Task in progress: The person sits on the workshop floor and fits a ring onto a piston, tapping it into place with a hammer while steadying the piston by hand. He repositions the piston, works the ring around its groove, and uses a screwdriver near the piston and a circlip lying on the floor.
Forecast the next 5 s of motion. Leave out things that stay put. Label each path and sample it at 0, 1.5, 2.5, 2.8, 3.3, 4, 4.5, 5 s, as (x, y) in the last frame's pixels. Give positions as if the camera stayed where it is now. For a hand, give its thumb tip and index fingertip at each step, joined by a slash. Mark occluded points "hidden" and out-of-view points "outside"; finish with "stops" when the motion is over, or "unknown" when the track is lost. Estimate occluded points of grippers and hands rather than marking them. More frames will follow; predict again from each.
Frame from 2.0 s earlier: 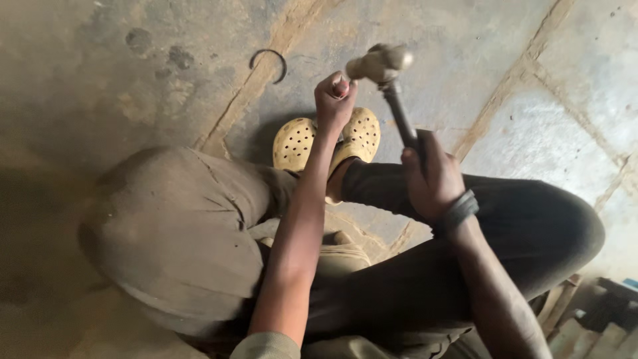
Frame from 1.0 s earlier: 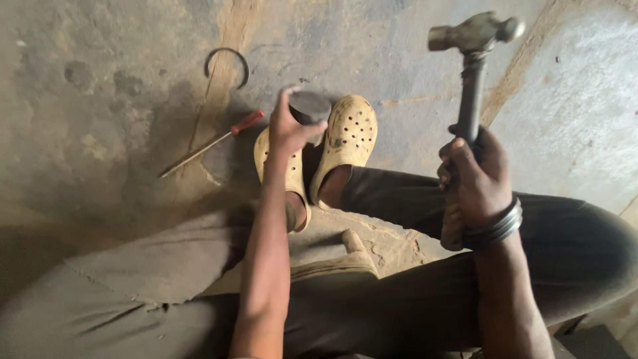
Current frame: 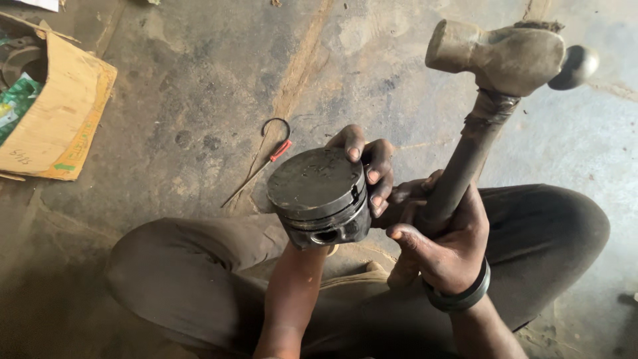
ball-peen hammer: (477, 142) (449, 143) (441, 139) (430, 137) (416, 138) (431, 166) (428, 166) (422, 165)
red-handled screwdriver: (258, 173) (258, 173) (258, 173) (258, 167) (283, 116) (311, 118) (313, 127) (309, 127)
metal engine piston: (319, 196) (329, 162) (336, 164) stops
left hand: (287, 181)/(351, 160) (341, 175)/(345, 146) (335, 189)/(335, 156) (302, 149)/(289, 134) (284, 123)/(279, 115) (326, 109)/(310, 132) (328, 118)/(312, 138) (325, 117)/(308, 138)
right hand: (395, 228)/(425, 184) (435, 163)/(437, 158) (425, 160)/(428, 157) (418, 154)/(420, 154) (404, 153)/(408, 154) (415, 184)/(419, 185) (412, 184)/(416, 185) (406, 184)/(411, 185)

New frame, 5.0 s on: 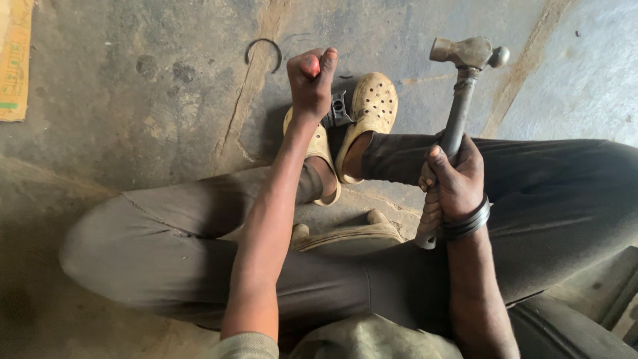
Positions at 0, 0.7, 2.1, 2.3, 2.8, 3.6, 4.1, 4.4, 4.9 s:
ball-peen hammer: (456, 122) (450, 123) (446, 145) (463, 129) (451, 137) (450, 141) (448, 137) (439, 137) (447, 138)
red-handled screwdriver: (311, 67) (316, 70) (332, 51) (289, 42) (325, 51) (328, 49) (344, 65) (338, 55) (349, 59)
left hand: (332, 50)/(309, 78) (340, 54)/(316, 80) (349, 36)/(335, 65) (315, 25)/(293, 57) (351, 40)/(323, 64) (352, 39)/(324, 64) (359, 51)/(345, 74) (359, 46)/(334, 70) (369, 50)/(346, 73)
right hand: (433, 145)/(438, 145) (428, 146)/(433, 146) (441, 154)/(439, 161) (451, 152)/(448, 158) (441, 153)/(439, 154) (440, 155)/(438, 154) (440, 157)/(438, 155) (432, 157)/(430, 150) (439, 156)/(438, 153)

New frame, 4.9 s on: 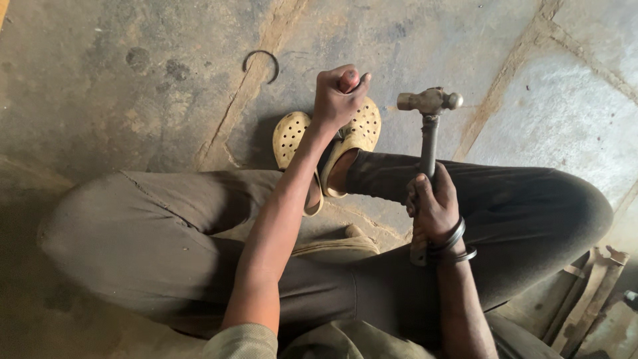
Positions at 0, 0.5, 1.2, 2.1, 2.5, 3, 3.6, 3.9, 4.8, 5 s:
ball-peen hammer: (428, 160) (426, 158) (469, 113) (439, 116) (443, 137) (434, 136) (419, 111) (400, 113) (380, 73) (388, 76)
red-handled screwdriver: (348, 81) (350, 82) (364, 76) (339, 81) (286, 78) (238, 101) stops
metal engine piston: (329, 126) (329, 126) (329, 126) (329, 126) (329, 126) (329, 121) (328, 37) (338, 27) (345, 40) (347, 41)
left hand: (366, 75)/(343, 92) (367, 77)/(347, 93) (373, 69)/(357, 88) (348, 72)/(337, 86) (307, 74)/(286, 56) (321, 148)/(323, 110) (346, 58)/(311, 40) (336, 63)/(316, 10) (333, 57)/(339, 19) (348, 62)/(337, 41)
right hand: (420, 175)/(418, 173) (417, 175)/(415, 171) (453, 153)/(447, 148) (434, 144)/(432, 143) (439, 143)/(426, 143) (430, 143)/(421, 143) (410, 128)/(407, 124) (392, 126)/(391, 123) (372, 90)/(373, 88) (378, 92)/(377, 93)

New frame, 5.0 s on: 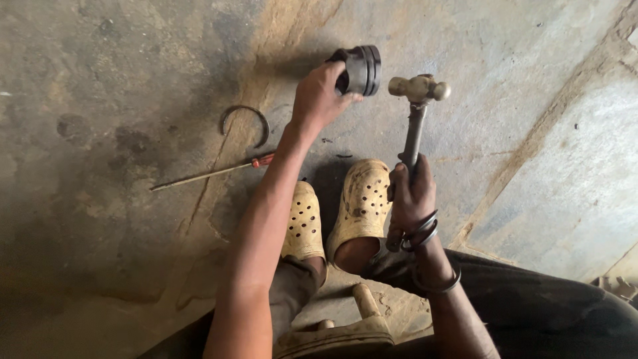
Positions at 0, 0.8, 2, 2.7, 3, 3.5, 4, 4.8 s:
ball-peen hammer: (413, 143) (386, 101) (428, 80) (545, 158) (433, 91) (531, 103) (446, 110) (429, 133)
metal engine piston: (357, 71) (353, 52) (363, 50) (362, 50) (370, 56) (368, 57) (376, 60) (394, 104)
left hand: (357, 96)/(343, 69) (359, 78)/(349, 25) (366, 78)/(356, 25) (366, 77)/(358, 23) (372, 79)/(368, 27) (368, 84)/(362, 32) (378, 88)/(375, 39) (385, 126)/(396, 81)
right hand: (400, 164)/(398, 162) (380, 124)/(389, 117) (417, 113)/(418, 103) (458, 122)/(445, 112) (423, 116)/(418, 119) (463, 137)/(455, 123) (431, 128)/(425, 132) (432, 122)/(451, 105)

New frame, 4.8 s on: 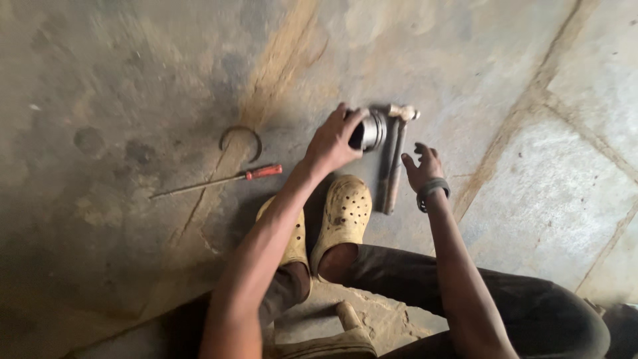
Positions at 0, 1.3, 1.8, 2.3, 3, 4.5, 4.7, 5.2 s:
ball-peen hammer: (396, 155) (396, 155) (396, 155) (396, 155) (396, 155) (400, 181) (396, 189) (404, 201)
metal engine piston: (366, 131) outside outside outside (355, 291) (340, 142) (337, 147) (330, 154)
left hand: (360, 150)/(366, 112) outside outside outside (340, 309)/(339, 284) (342, 171)/(346, 124) (338, 168)/(343, 129) (333, 174)/(334, 140)
right hand: (400, 149)/(415, 136) outside outside outside outside (397, 200)/(392, 197) (396, 207)/(388, 208) (400, 219)/(390, 216)

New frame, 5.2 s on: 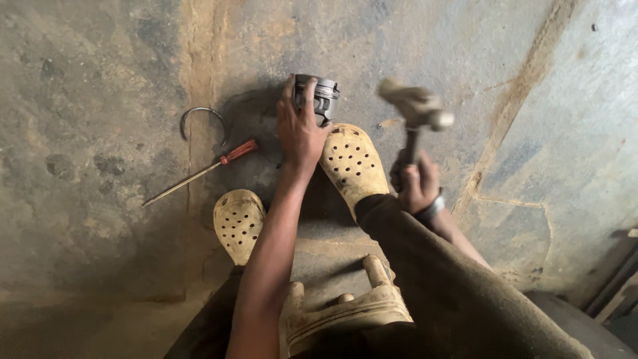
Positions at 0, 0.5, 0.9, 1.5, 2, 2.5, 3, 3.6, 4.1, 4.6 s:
ball-peen hammer: (412, 140) (399, 138) (385, 131) (391, 113) (377, 119) (364, 120) (436, 106) (415, 99) (371, 96) (492, 167)
metal engine piston: (316, 98) (311, 100) (316, 96) (321, 90) (317, 95) (308, 95) (321, 77) (314, 53) (324, 59) (330, 60)
left hand: (329, 119)/(312, 81) (339, 125)/(303, 92) (294, 68)/(299, 79) (309, 68)/(307, 77) (296, 71)/(296, 76) (285, 71)/(288, 79) (276, 36)/(271, 45) (328, 75)/(292, 37) (324, 80)/(316, 53) (327, 87)/(320, 72)
right hand: (412, 162)/(400, 159) (401, 159)/(394, 165) (385, 152)/(382, 157) (391, 131)/(381, 135) (379, 123)/(371, 136) (367, 120)/(355, 136) (437, 111)/(419, 120) (408, 128)/(401, 129) (367, 117)/(369, 125) (405, 145)/(393, 136)

